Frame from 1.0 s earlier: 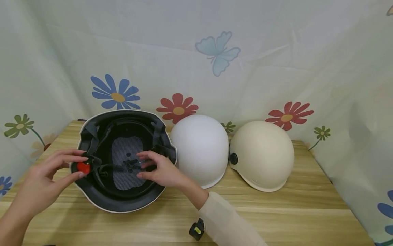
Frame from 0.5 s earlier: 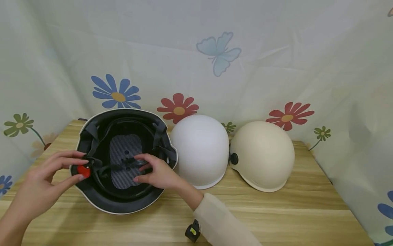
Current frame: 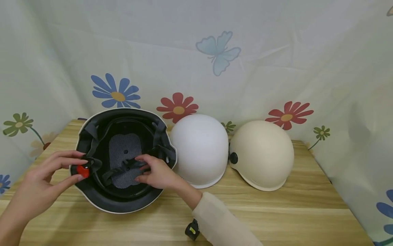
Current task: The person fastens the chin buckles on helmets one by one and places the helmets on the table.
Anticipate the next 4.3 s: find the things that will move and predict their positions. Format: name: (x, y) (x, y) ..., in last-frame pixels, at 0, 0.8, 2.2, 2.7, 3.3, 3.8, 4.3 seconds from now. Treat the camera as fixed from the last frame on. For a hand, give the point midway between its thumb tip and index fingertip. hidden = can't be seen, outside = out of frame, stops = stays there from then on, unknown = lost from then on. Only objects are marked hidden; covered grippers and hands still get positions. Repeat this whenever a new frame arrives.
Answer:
white helmet with red buckle: (125, 161) (124, 160) (121, 155) (120, 155) (119, 154) (118, 154) (116, 153)
left hand: (86, 169) (85, 168) (79, 162) (87, 165) (90, 167) (97, 162) (109, 156)
right hand: (134, 168) (136, 168) (166, 157) (165, 161) (158, 164) (160, 162) (164, 153)

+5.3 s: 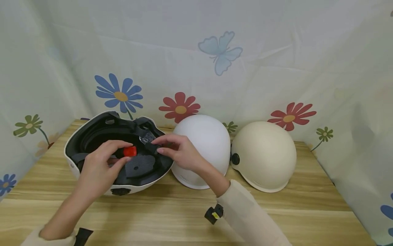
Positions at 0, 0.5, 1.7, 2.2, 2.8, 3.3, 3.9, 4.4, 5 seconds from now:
white helmet with red buckle: (117, 153) (118, 152) (117, 153) (116, 153) (117, 154) (117, 153) (117, 153) (113, 155) (107, 152)
left hand: (130, 152) (133, 150) (131, 153) (127, 151) (127, 149) (126, 148) (129, 150) (116, 162) (118, 173)
right hand: (153, 147) (149, 148) (145, 153) (146, 149) (145, 147) (143, 148) (140, 151) (159, 151) (153, 160)

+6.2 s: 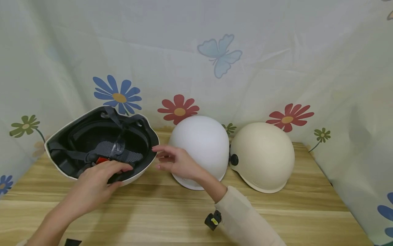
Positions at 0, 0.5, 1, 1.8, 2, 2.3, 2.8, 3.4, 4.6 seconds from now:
white helmet with red buckle: (103, 146) (101, 146) (121, 141) (119, 137) (113, 135) (119, 142) (117, 144) (116, 146) (120, 147)
left hand: (127, 175) (118, 154) (102, 135) (90, 130) (82, 129) (75, 130) (82, 143) (82, 147) (84, 153)
right hand: (152, 158) (157, 156) (160, 157) (163, 158) (164, 156) (163, 151) (160, 151) (160, 153) (159, 155)

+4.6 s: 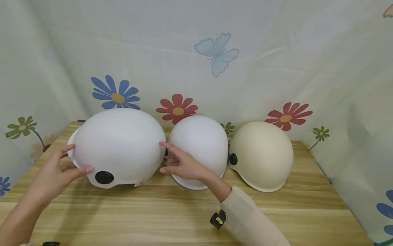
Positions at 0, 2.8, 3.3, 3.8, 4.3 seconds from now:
white helmet with red buckle: (119, 148) (124, 145) stops
right hand: (158, 155) (151, 162) (154, 163) (180, 165) (208, 165)

